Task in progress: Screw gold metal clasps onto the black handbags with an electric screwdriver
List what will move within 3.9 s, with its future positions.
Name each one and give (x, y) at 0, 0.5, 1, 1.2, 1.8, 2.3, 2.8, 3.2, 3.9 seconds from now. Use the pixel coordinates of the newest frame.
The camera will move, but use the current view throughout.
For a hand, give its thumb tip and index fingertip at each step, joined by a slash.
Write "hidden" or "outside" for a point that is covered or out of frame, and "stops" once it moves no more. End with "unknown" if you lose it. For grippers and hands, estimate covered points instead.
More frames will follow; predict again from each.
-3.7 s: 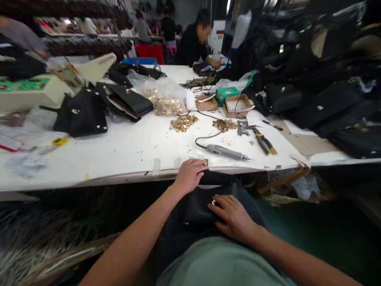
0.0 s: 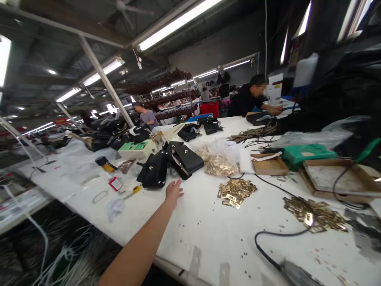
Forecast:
black handbag with beige-lined flap: (185, 160) (185, 160) (161, 203) outside outside outside outside outside outside
left hand: (181, 178)/(179, 181) (175, 162)/(172, 162) (152, 175)/(158, 170) (169, 247)/(177, 235) outside outside outside outside outside

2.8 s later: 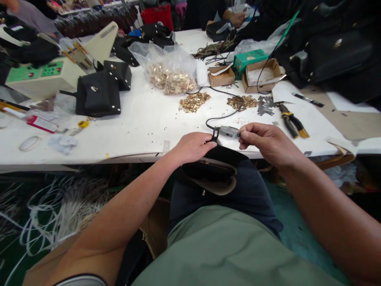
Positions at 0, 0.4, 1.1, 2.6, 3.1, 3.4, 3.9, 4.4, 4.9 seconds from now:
black handbag with beige-lined flap: (210, 168) (213, 174) (207, 175) (206, 158) (209, 166) (211, 175) (210, 177) (209, 173) (209, 174)
gold metal clasp: hidden hidden hidden (188, 103) (203, 108) (208, 118) (206, 137) stops
left hand: (215, 144)/(213, 148) (215, 140)/(216, 144) (211, 145)/(209, 150) (205, 145)/(205, 144) (203, 144)/(205, 138) (203, 144)/(205, 140) (203, 141)/(205, 138) (202, 139)/(206, 136) (203, 138)/(205, 135)
right hand: (240, 135)/(240, 142) (256, 162)/(252, 157) (232, 165)/(233, 177) (189, 106)/(188, 106) (206, 108)/(203, 111) (210, 120)/(209, 120) (210, 138)/(208, 137) (209, 134)/(205, 134) (206, 135)/(202, 134)

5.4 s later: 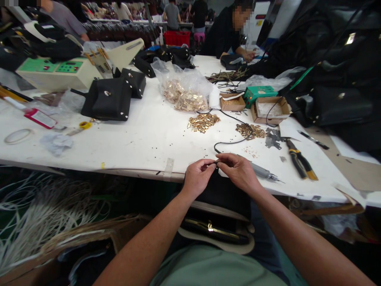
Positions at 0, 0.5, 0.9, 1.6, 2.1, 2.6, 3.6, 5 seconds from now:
black handbag with beige-lined flap: (218, 211) (218, 211) (218, 212) (220, 212) (219, 211) (219, 212) (220, 213) (218, 199)
left hand: (215, 165)/(216, 162) (216, 165)/(216, 164) (216, 166)/(215, 165) (216, 166)/(216, 165) (216, 167)/(216, 164) (217, 166)/(216, 164) (217, 166)/(218, 165) (214, 170)/(217, 172)

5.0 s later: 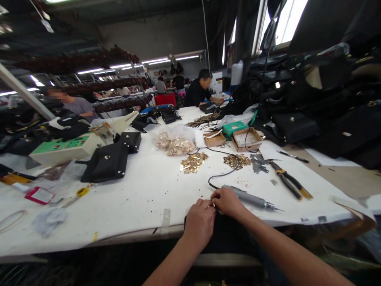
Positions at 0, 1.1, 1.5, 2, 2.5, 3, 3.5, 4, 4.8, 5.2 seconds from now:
black handbag with beige-lined flap: (223, 248) (225, 256) (223, 251) (223, 248) (224, 254) (223, 253) (221, 246) stops
left hand: (212, 211)/(215, 212) (216, 219)/(218, 211) stops
right hand: (215, 199)/(211, 199) (218, 204)/(215, 201) (218, 204)/(215, 200) (219, 206)/(214, 199) (215, 204)/(215, 202) (218, 205)/(215, 201) (213, 203)/(215, 202) (218, 204)/(215, 203) (219, 204)/(215, 202) (217, 202)/(213, 200)

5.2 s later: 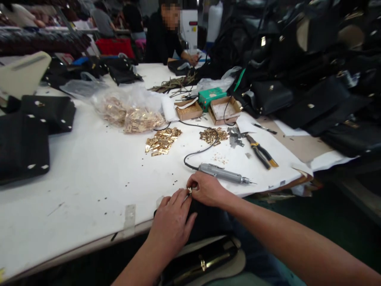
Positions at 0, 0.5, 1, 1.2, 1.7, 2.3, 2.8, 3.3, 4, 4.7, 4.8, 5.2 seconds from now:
black handbag with beige-lined flap: (201, 240) (202, 232) (199, 231) (199, 231) (199, 243) (200, 240) (201, 245) (201, 245) (201, 243) stops
gold clasp backing plate: hidden hidden hidden hidden hidden (216, 142) (198, 174) (190, 193) stops
right hand: (193, 190)/(189, 188) (217, 177)/(215, 174) (215, 161)/(215, 158) (217, 147)/(219, 148) (216, 145)/(219, 144) (217, 142)/(216, 143) (200, 170)/(201, 173) (190, 186)/(193, 192) (190, 187)/(190, 187) stops

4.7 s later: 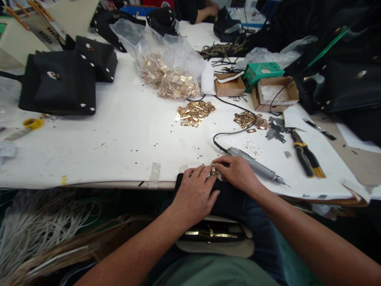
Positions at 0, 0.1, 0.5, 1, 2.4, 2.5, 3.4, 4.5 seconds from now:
grey electric screwdriver: (255, 165) (255, 165) (255, 165) (253, 162) (308, 123) (306, 124) (263, 152) (263, 151)
left hand: (218, 191)/(218, 175) (218, 192)/(218, 175) (218, 192)/(218, 176) (218, 192)/(220, 177) (218, 181)/(220, 173) (218, 181)/(219, 173) (223, 186)/(219, 178) (221, 183)/(218, 177)
right hand: (216, 165)/(212, 165) (216, 164)/(212, 165) (216, 165)/(213, 165) (245, 165)/(245, 159) (289, 116)/(283, 123) (288, 117)/(283, 124) (261, 138)/(254, 148) (257, 139)/(252, 151)

